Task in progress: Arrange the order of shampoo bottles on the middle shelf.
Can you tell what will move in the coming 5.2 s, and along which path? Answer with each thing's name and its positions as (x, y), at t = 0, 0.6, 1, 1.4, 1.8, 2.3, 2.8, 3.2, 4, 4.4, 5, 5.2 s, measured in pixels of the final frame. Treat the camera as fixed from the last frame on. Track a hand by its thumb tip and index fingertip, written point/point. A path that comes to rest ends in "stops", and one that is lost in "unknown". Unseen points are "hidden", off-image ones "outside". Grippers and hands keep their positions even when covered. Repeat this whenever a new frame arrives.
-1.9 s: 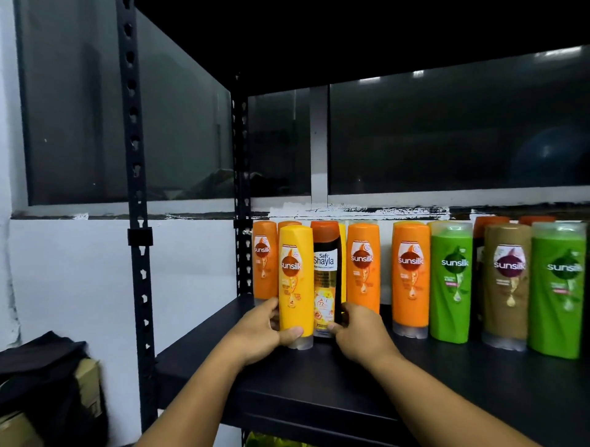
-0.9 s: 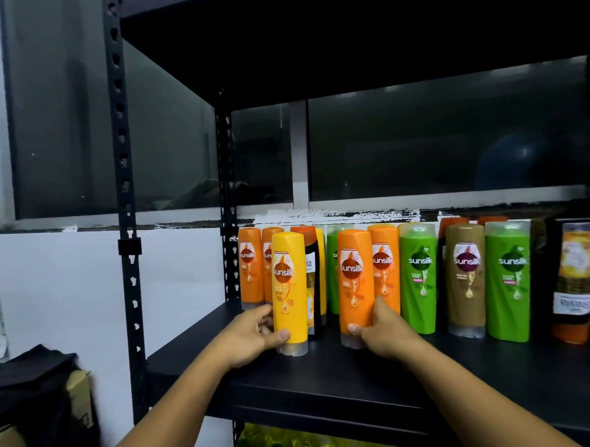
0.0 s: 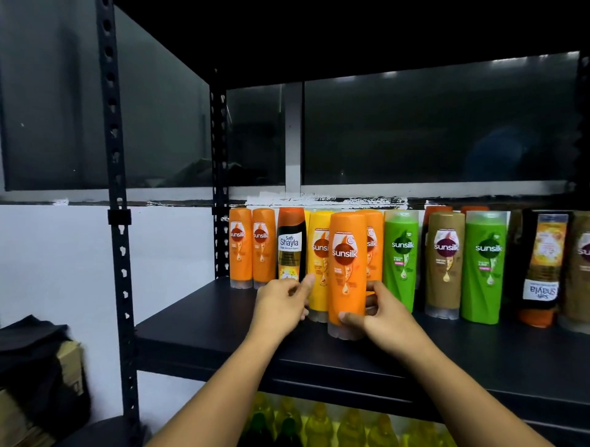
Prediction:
orange Sunsilk bottle: (348, 275) (265, 274) (228, 257) (232, 254) stops
orange Sunsilk bottle: (373, 255) (373, 255) (373, 255) (373, 255) (373, 255) (373, 255) (373, 255) (373, 255) (373, 255) (366, 260) (359, 275) (360, 275)
left hand: (315, 273)/(310, 298) (271, 305)/(265, 282) (234, 278)/(226, 263) (238, 286)/(226, 266) (237, 286)/(225, 267) (237, 292)/(226, 279) (235, 314)/(234, 306) (273, 329)/(271, 314) (299, 324)/(279, 308) stops
right hand: (338, 315)/(356, 285) (268, 333)/(270, 304) (225, 334)/(232, 310) (224, 334)/(232, 310) (224, 334)/(231, 312) (225, 331)/(234, 310) (240, 324)/(245, 313) (292, 341)/(288, 324) (358, 236)/(368, 204) (356, 239)/(364, 212) (346, 234)/(356, 205) (347, 264)/(367, 227)

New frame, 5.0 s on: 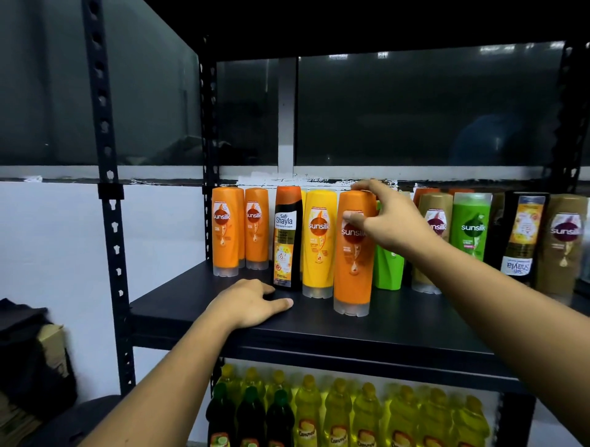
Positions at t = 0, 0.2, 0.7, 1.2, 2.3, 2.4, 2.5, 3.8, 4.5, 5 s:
orange Sunsilk bottle: (354, 253) (354, 252) (323, 254) (244, 243) (250, 232) stops
left hand: (293, 299)/(273, 288) (293, 299)/(274, 288) (289, 303)/(280, 287) (224, 285)/(221, 282) (232, 261)/(219, 237) (234, 261)/(220, 235) (233, 261)/(219, 236) (226, 262)/(217, 243) (231, 289)/(230, 279) (286, 267)/(264, 238)
right hand: (345, 211)/(354, 184) (345, 240)/(364, 205) (314, 295)/(325, 265) (232, 275)/(253, 253) (243, 265)/(261, 248) (244, 265)/(262, 248) (243, 265)/(262, 248) (245, 262)/(256, 251) (240, 294)/(246, 279) (311, 266)/(335, 253)

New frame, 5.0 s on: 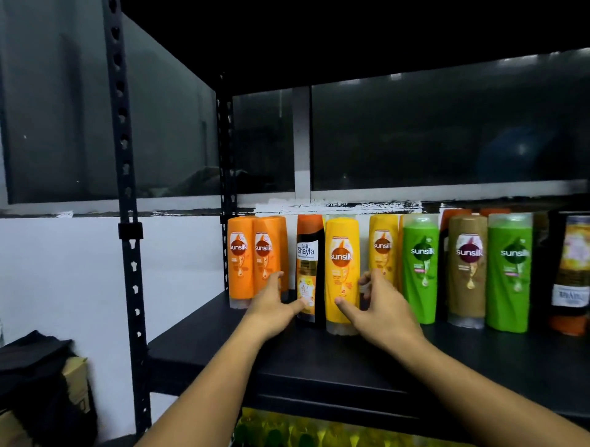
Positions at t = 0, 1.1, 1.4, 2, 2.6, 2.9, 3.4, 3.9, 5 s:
yellow Sunsilk bottle: (342, 275) (360, 275) (386, 279) (490, 282) stops
black Safi Shayla bottle with orange cap: (310, 269) (313, 272) (333, 277) (447, 278) (448, 277) (453, 272) stops
yellow Sunsilk bottle: hidden hidden (311, 262) (311, 262) (311, 262) (311, 262) (311, 262) (313, 263) (438, 287)
left hand: (308, 301)/(284, 269) (318, 315)/(308, 285) (338, 324)/(328, 290) (454, 331)/(433, 300) (439, 341)/(421, 318) (406, 346)/(399, 331) (315, 300)/(299, 283) (327, 291)/(310, 278) (418, 333)/(426, 325)
right hand: (335, 301)/(360, 286) (350, 313)/(371, 286) (378, 322)/(396, 296) (485, 329)/(506, 305) (494, 329)/(507, 312) (436, 370)/(416, 353) (355, 346)/(355, 322) (353, 346)/(355, 321) (440, 334)/(454, 296)

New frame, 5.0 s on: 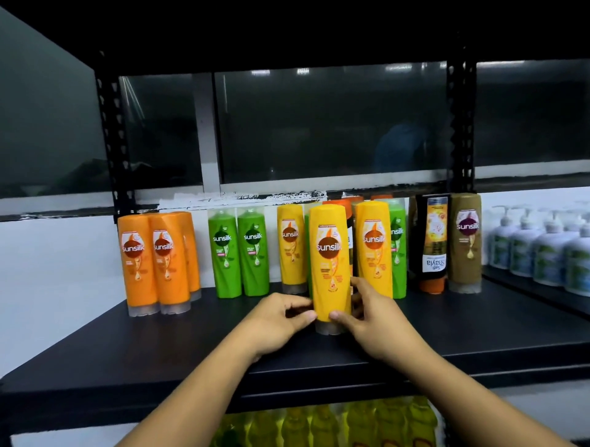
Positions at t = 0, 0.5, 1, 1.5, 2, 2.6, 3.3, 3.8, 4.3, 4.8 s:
green Sunsilk bottle: (314, 252) (314, 252) (314, 252) (310, 258) (283, 267) (208, 267) (216, 262) stops
left hand: (314, 313)/(322, 305) (306, 303)/(306, 295) (314, 271)/(306, 258) (315, 279)/(313, 258) (284, 290)/(273, 263) (213, 289)/(209, 265) (216, 297)/(216, 281) (211, 300)/(211, 290) stops
right hand: (330, 311)/(343, 275) (341, 333)/(355, 326) (346, 338)/(350, 315) (345, 336)/(350, 317) (327, 357)/(327, 356) (219, 340)/(241, 313) (226, 299)/(235, 285) (228, 294)/(235, 284) (225, 298)/(234, 283) (224, 300)/(235, 279)

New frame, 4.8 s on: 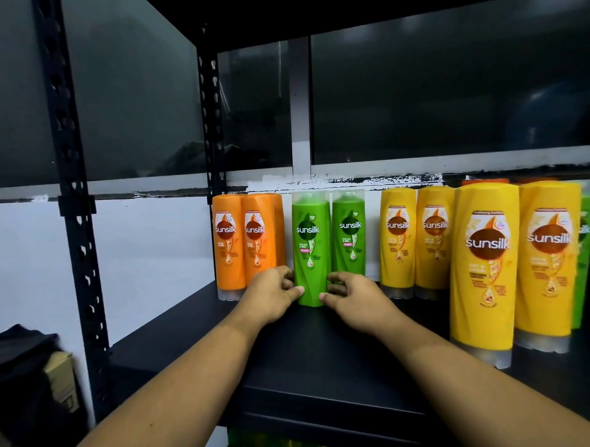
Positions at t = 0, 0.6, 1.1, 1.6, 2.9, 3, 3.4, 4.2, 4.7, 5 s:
green Sunsilk bottle: (586, 255) (586, 255) (586, 255) (586, 255) outside outside outside (588, 301) (379, 274) (357, 258)
left hand: (302, 289)/(299, 280) (302, 299)/(302, 289) (333, 343)/(328, 316) (428, 363)/(411, 330) (428, 341)/(409, 319) (427, 341)/(407, 319) (429, 340)/(408, 320) (429, 343)/(411, 325) (343, 342)/(324, 319) (323, 308)/(302, 285)
right hand: (318, 296)/(328, 273) (323, 305)/(329, 280) (340, 334)/(342, 317) (527, 406)/(498, 387) (564, 304)/outside (577, 307)/outside outside (576, 372)/(577, 332) (375, 324)/(383, 292) (353, 300)/(361, 280)

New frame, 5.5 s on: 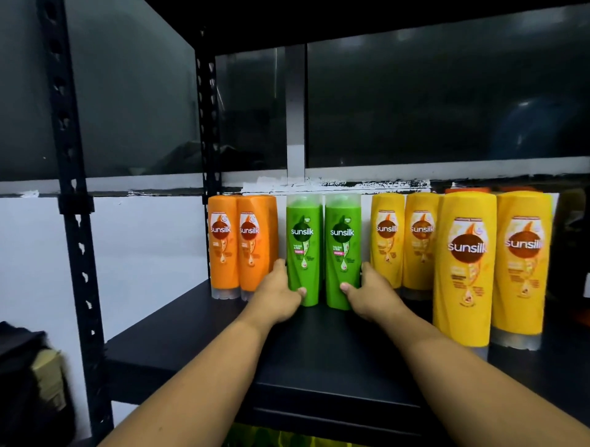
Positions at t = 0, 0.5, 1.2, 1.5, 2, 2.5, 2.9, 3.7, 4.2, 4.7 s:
yellow Sunsilk bottle: (522, 269) (522, 269) (522, 269) (522, 269) (522, 269) (522, 269) (522, 269) (522, 269) (524, 270) (566, 277)
yellow Sunsilk bottle: (465, 274) (465, 274) (465, 274) (465, 274) (465, 274) (465, 274) (465, 274) (465, 274) (458, 275) (486, 275)
left hand: (306, 290)/(293, 267) (306, 288)/(295, 268) (308, 289)/(297, 267) (307, 288)/(297, 267) (307, 289)/(297, 268) (306, 302)/(294, 279) (325, 328)/(313, 308) (501, 346)/(434, 284) (506, 322)/(464, 274) (538, 320)/(491, 273)
right hand: (342, 284)/(351, 274) (341, 285)/(350, 272) (339, 282)/(349, 268) (339, 283)/(349, 268) (338, 281)/(349, 267) (340, 296)/(354, 274) (350, 333)/(355, 308) (533, 314)/(552, 294) (508, 300)/(524, 274) (548, 309)/(566, 284)

